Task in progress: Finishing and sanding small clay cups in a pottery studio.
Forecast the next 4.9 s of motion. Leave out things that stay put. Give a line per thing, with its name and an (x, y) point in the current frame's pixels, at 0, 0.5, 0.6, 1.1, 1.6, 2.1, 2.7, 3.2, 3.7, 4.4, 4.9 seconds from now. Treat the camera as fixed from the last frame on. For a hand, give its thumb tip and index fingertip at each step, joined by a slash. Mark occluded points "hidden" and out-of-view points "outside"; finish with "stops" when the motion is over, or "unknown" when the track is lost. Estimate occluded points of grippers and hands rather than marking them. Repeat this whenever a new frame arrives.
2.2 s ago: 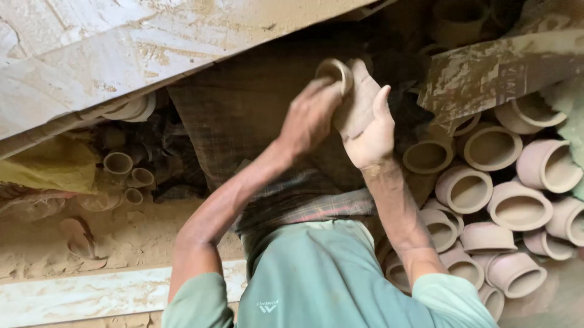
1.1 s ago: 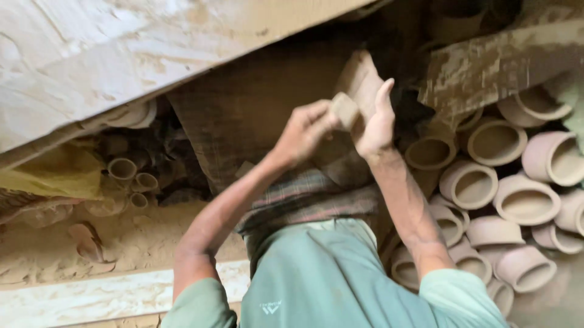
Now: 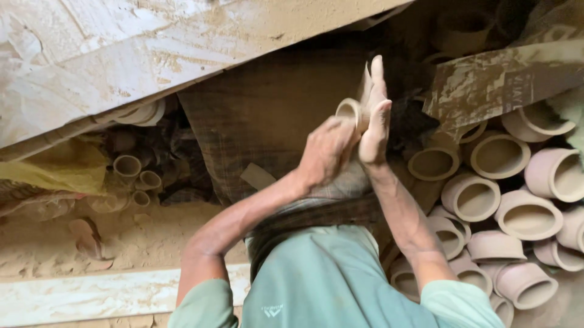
small ribbed clay cup: (350, 115) (346, 120) (347, 117) (336, 103) (354, 114) (337, 109) (331, 93) (348, 125) (324, 114) (272, 117) (255, 132)
brown sandpaper sheet: (366, 91) (357, 94) (360, 94) (361, 89) (361, 83) (361, 98) (369, 107) (375, 113) (355, 151) stops
small grey folded sandpaper: (257, 177) (257, 177) (257, 177) (257, 177) (257, 177) (257, 177) (257, 177) (257, 177) (257, 177) (257, 177) (280, 149)
left hand: (356, 133)/(354, 128) (339, 117)/(348, 118) (350, 142)/(356, 119) (338, 113)/(348, 105) (350, 123)/(349, 120) (332, 115)/(340, 108) (334, 106)/(339, 92) (332, 116)/(344, 121) (322, 123)/(327, 118) (248, 110)/(278, 105) (229, 114)/(265, 112)
right hand: (393, 101)/(382, 58) (390, 84)/(356, 62) (395, 81)/(357, 63) (349, 130)/(355, 78) (389, 88)/(359, 56) (396, 89)/(362, 63) (346, 128)/(350, 76) (409, 98)/(374, 91) (361, 144)/(380, 123) (303, 166)/(302, 142) (264, 182)/(267, 167)

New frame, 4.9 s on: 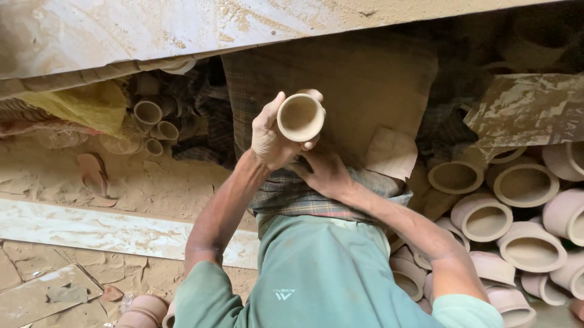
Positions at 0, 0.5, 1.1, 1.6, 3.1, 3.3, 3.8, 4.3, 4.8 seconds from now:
small ribbed clay cup: (300, 118) (313, 116) (332, 134) (357, 109) (373, 103) (374, 78) (382, 87) (391, 82) (382, 91)
small grey folded sandpaper: (332, 146) (375, 122) (372, 132) (370, 140) (391, 151) hidden hidden hidden hidden
left hand: (277, 91)/(316, 97) (297, 90)/(325, 105) (329, 102)/(352, 118) (358, 94)/(362, 85) (381, 100)/(382, 79) (380, 58)/(382, 59) (381, 69)/(389, 72) (392, 90)/(400, 73) (388, 81)/(396, 66)
right hand: (289, 168)/(294, 153) (375, 122)/(383, 121) (334, 148)/(326, 138) (358, 136)/(347, 141) (391, 104)/(372, 107) (373, 94)/(374, 107) (386, 108)/(367, 115) (386, 97)/(375, 117) (384, 106)/(372, 108)

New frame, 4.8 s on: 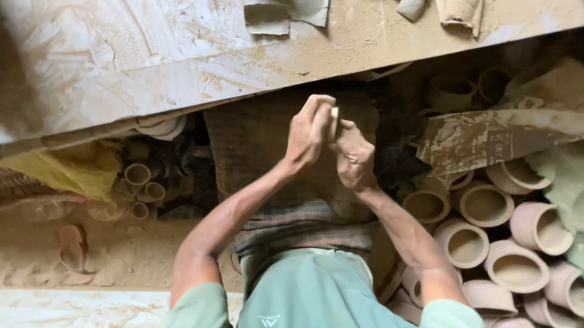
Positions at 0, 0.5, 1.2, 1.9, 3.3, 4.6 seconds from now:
small grey folded sandpaper: hidden hidden hidden (347, 150) hidden (338, 140)
left hand: (334, 114)/(339, 106) (331, 107)/(338, 110) (329, 102)/(342, 122) (344, 130)/(344, 121) (315, 104)/(329, 112) (326, 100)/(337, 102)
right hand: (336, 134)/(328, 137) (334, 143)/(330, 143) (336, 151)/(330, 146) (354, 135)/(336, 147) (319, 152)/(311, 145) (333, 144)/(323, 123)

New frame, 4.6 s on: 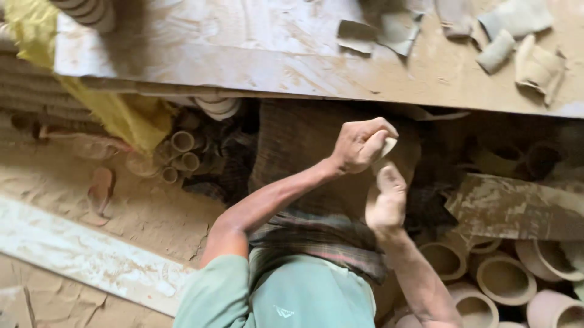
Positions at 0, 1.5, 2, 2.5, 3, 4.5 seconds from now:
small ribbed clay cup: (387, 147) hidden (372, 146) (377, 148) (377, 152) (390, 153)
small grey folded sandpaper: (382, 169) (371, 158) hidden hidden hidden hidden
left hand: (385, 129)/(392, 134) (374, 129)/(377, 129) (370, 122)/(380, 139) (378, 128)/(382, 138) (379, 140)/(386, 144) (396, 132)/(399, 150)
right hand: (377, 171)/(371, 151) (406, 163)/(386, 148) (367, 168)/(365, 159) (367, 164)/(364, 159) (371, 181)/(367, 168) (387, 170)/(382, 161)

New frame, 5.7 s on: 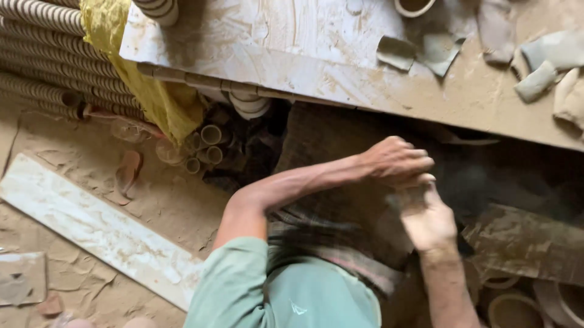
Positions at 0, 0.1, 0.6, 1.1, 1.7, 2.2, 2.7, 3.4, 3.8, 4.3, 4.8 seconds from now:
small ribbed clay cup: hidden hidden (337, 138) (336, 168) (355, 174) (350, 173) (349, 185) (364, 169) hidden hidden hidden
small grey folded sandpaper: (411, 193) (416, 190) (412, 185) (403, 180) (403, 182) (404, 185) hidden hidden hidden (397, 175) (394, 181)
left hand: (428, 180)/(419, 165) (424, 155)/(423, 156) (332, 118)/(351, 130) (338, 149)/(354, 165) (346, 155)/(365, 168) (343, 153)/(364, 168) (353, 162)/(362, 181) (365, 145)/(371, 168) (392, 168)/(380, 149) outside outside
right hand: (430, 185)/(415, 169) (433, 188)/(418, 171) (421, 191)/(410, 179) (410, 183)/(403, 173) (409, 188)/(403, 178) (411, 190)/(402, 179) (370, 193)/(356, 181) (360, 190)/(357, 181) (399, 176)/(381, 167) (411, 176)/(398, 169) (407, 181)/(393, 177)

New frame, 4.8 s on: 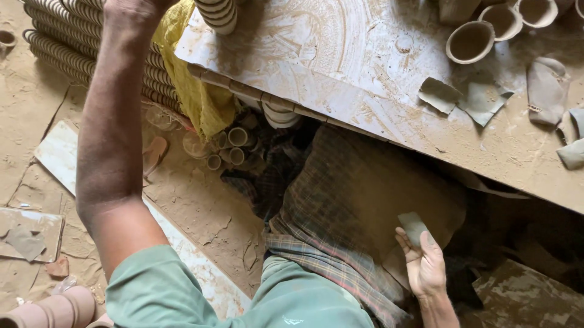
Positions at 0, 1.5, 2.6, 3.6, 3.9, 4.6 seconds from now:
small grey folded sandpaper: (413, 229) (408, 207) (411, 210) (410, 223) (432, 226) (412, 221)
small ribbed clay cup: hidden (394, 201) (392, 203) (395, 206) (396, 207) (415, 204)
left hand: (283, 13)/outside (379, 200)/(383, 199) (249, 56)/(261, 54) (384, 211)/(390, 208) (382, 213)/(388, 212) (406, 225)/(414, 218)
right hand: (428, 232)/(413, 224) (410, 213)/(399, 190) (408, 209)/(396, 192) (423, 224)/(402, 207) (439, 239)/(435, 219) (409, 227)/(425, 209)

